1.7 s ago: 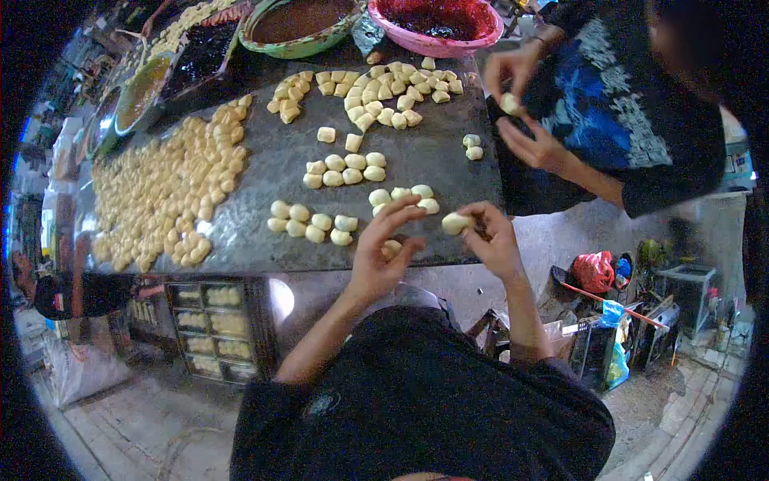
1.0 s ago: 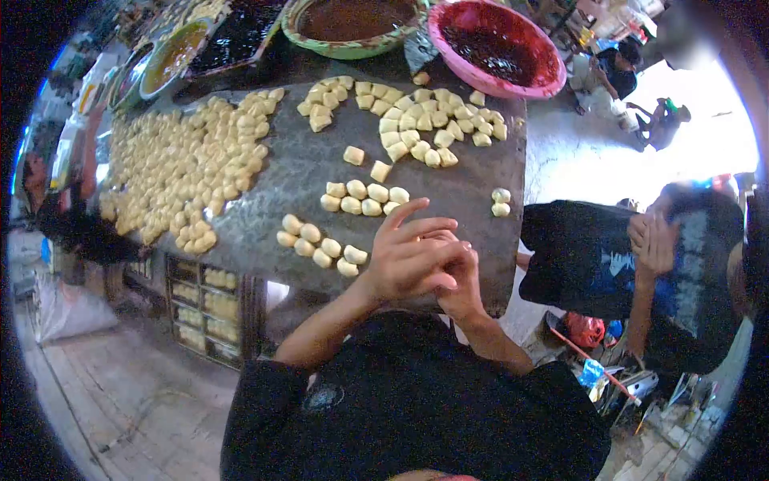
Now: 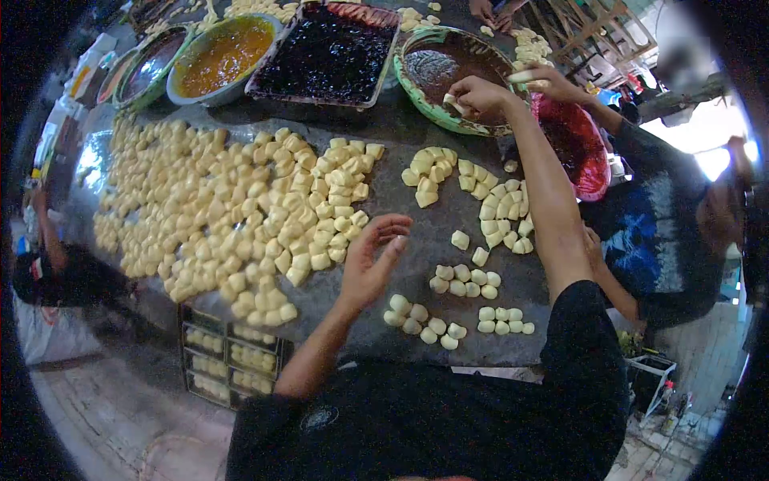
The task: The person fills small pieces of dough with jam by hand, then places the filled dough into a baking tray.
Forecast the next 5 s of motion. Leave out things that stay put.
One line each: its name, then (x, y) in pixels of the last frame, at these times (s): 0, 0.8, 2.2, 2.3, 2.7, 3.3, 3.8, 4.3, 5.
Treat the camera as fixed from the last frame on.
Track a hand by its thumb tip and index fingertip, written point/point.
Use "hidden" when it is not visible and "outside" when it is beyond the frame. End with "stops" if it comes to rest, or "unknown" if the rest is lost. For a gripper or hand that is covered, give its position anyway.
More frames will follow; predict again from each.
bunch of filled dough balls: (503, 321) (503, 321) (503, 321) (503, 321) (516, 324) (515, 313) (345, 395) (208, 306) (202, 281)
small dough piece: (454, 102) (518, 340) (540, 375) (552, 364) (535, 323) hidden hidden hidden hidden
left hand: (401, 241)/(405, 221) (512, 350)/(514, 332) (533, 373)/(536, 366) (542, 372)/(546, 363) (515, 338)/(517, 312) (508, 318)/(496, 306) (336, 401)/(337, 389) (202, 309)/(202, 298) (202, 313)/(199, 304)
right hand: (458, 105)/(447, 102) (521, 347)/(522, 337) (543, 375)/(541, 369) (549, 366)/(550, 357) (537, 333)/(543, 310) (519, 331)/(518, 318) (338, 410)/(335, 397) (201, 319)/(202, 306) (254, 362)/(247, 349)

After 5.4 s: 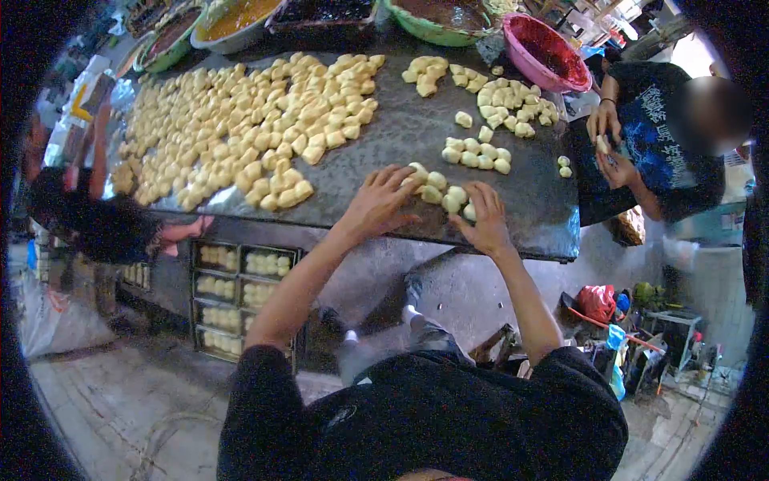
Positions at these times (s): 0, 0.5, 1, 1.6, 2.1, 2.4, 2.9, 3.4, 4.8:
bunch of filled dough balls: (440, 192) (438, 193) (326, 334) (269, 349) (268, 348) (273, 349) (274, 347) (271, 349) (254, 355)
left hand: (413, 216)/(419, 181) (439, 198)/(443, 177) (317, 350)/(317, 339) (260, 357)/(258, 344) (193, 303)/(185, 301) (194, 311)/(193, 313) (194, 304)/(192, 302) (190, 301)/(186, 296) (195, 294)/(201, 296)
right hand: (454, 216)/(466, 186) (453, 202)/(452, 185) (318, 352)/(318, 340) (270, 367)/(265, 354) (292, 316)/(300, 317) (295, 314)/(301, 313) (293, 319)/(298, 318) (285, 314)/(300, 302) (282, 317)/(298, 314)

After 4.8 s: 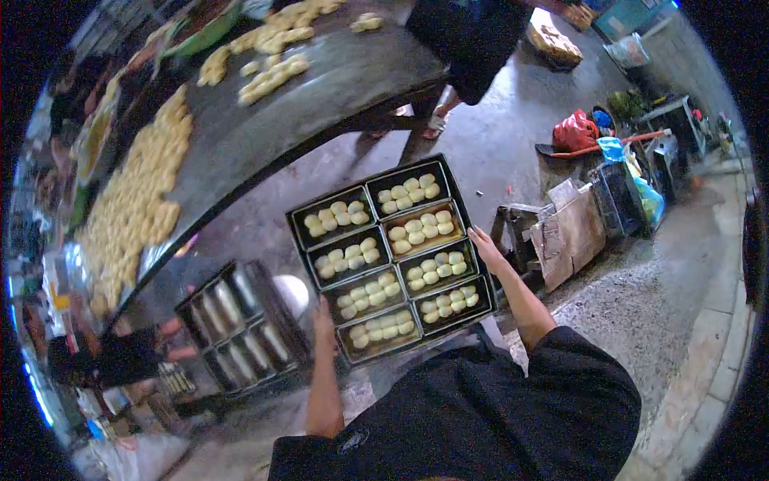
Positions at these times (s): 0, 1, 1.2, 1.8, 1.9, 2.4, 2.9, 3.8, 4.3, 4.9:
bunch of filled dough balls: (336, 218) (364, 201) (362, 205) (356, 202) (363, 206) (363, 206) hidden hidden hidden hidden
bunch of filled dough balls: (449, 303) (425, 316) (430, 313) (413, 305) (403, 310) hidden hidden hidden hidden hidden
bunch of filled dough balls: (273, 79) (273, 79) (273, 79) (273, 79) (273, 79) (273, 79) (273, 79) hidden outside outside
left hand: (323, 297)/(320, 303) (320, 256)/(325, 264) (322, 259)/(327, 266) (305, 303)/(305, 295) (273, 331)/(274, 322) outside unknown
right hand: (468, 229)/(467, 227) (475, 256)/(471, 263) (472, 250)/(470, 257) (425, 268)/(440, 252) (389, 282)/(400, 265) (168, 468)/(166, 460) unknown

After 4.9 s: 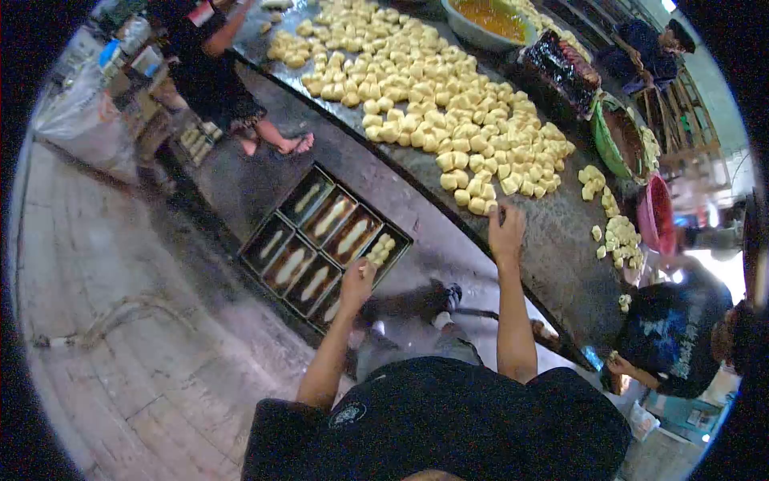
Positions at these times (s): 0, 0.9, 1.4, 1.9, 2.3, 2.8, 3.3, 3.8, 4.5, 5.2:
small dough piece: (494, 209) (587, 233) (618, 221) (644, 212) (598, 140) (617, 159) (512, 257) (505, 316) (553, 293) (567, 261)
small dough piece: (597, 233) (597, 233) (597, 233) (594, 239) (563, 225) (559, 211) (486, 278) (502, 281) (529, 286) (542, 255)
left hand: (374, 267)/(365, 259) (622, 234)/(621, 233) (660, 295)/(664, 278) (631, 243)/(630, 230) (600, 215)/(599, 220) (610, 208)/(609, 205) (528, 267)/(533, 266) (526, 353)/(526, 344) (601, 311)/(606, 301) (602, 262)/(603, 245)
right hand: (491, 215)/(503, 205) (620, 245)/(618, 238) (653, 281)/(648, 274) (669, 221)/(667, 215) (618, 155)/(613, 148) (645, 174)/(643, 174) (550, 296)/(557, 278) (554, 354)/(548, 347) (599, 327)/(601, 315) (604, 273)/(606, 261)

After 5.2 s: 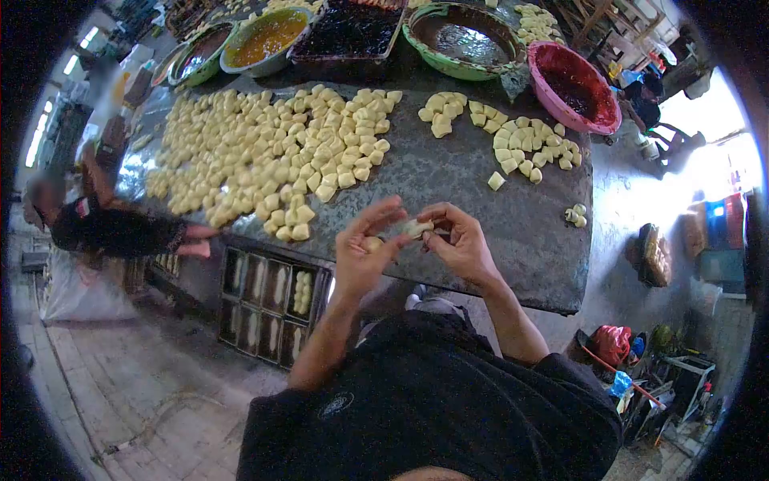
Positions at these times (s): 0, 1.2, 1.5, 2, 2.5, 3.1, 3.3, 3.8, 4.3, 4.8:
small dough piece: (373, 244) (354, 352) (457, 90) (442, 52) (385, 107) (293, 360) (288, 401) (272, 438) (288, 412) (331, 331)
small dough piece: hidden hidden hidden (304, 138) (276, 235) (258, 381) (258, 423) (247, 442) (267, 403) (293, 354)
left hand: (397, 232)/(394, 208) (381, 372)/(389, 339) (356, 159)/(343, 142) (292, 135)/(291, 136) (325, 156)/(325, 138) (266, 355)/(280, 356) (285, 426)/(266, 401) (256, 436)/(252, 431) (277, 432)/(273, 435) (309, 336)/(310, 330)
right hand: (423, 236)/(422, 220) (399, 372)/(368, 338) (452, 98)/(452, 87) (451, 55)/(441, 55) (395, 101)/(381, 98) (312, 377)/(286, 368) (292, 411)/(283, 397) (259, 464)/(266, 448) (270, 413)/(281, 408) (322, 345)/(324, 330)

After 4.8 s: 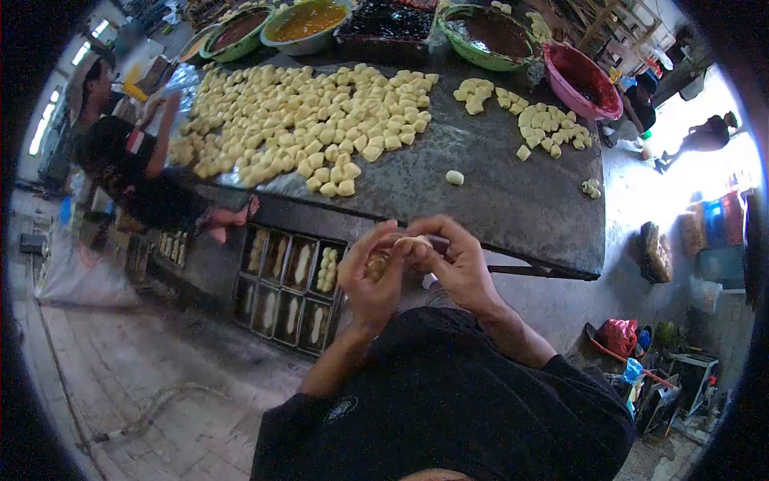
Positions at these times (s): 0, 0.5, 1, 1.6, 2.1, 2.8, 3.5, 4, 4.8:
small dough piece: (412, 245) (460, 160) (457, 166) stops
small dough piece: (377, 263) (428, 148) (415, 159) (453, 133) (496, 105) (479, 44) (379, 270) (373, 398) (450, 245)
left hand: (400, 239)/(400, 232) (443, 145)/(441, 127) (379, 133)/(416, 131) (436, 181)/(439, 151) (474, 146)/(455, 71) (439, 128)/(430, 124) (359, 276)/(365, 266) (366, 400)/(360, 393) (447, 239)/(441, 227)
right hand: (415, 248)/(413, 236) (471, 161)/(465, 151) (426, 170)/(425, 157) (407, 173)/(409, 169) (519, 125)/(494, 106) (486, 45)/(475, 45) (408, 283)/(390, 258) (367, 388)/(371, 383) (448, 258)/(453, 242)

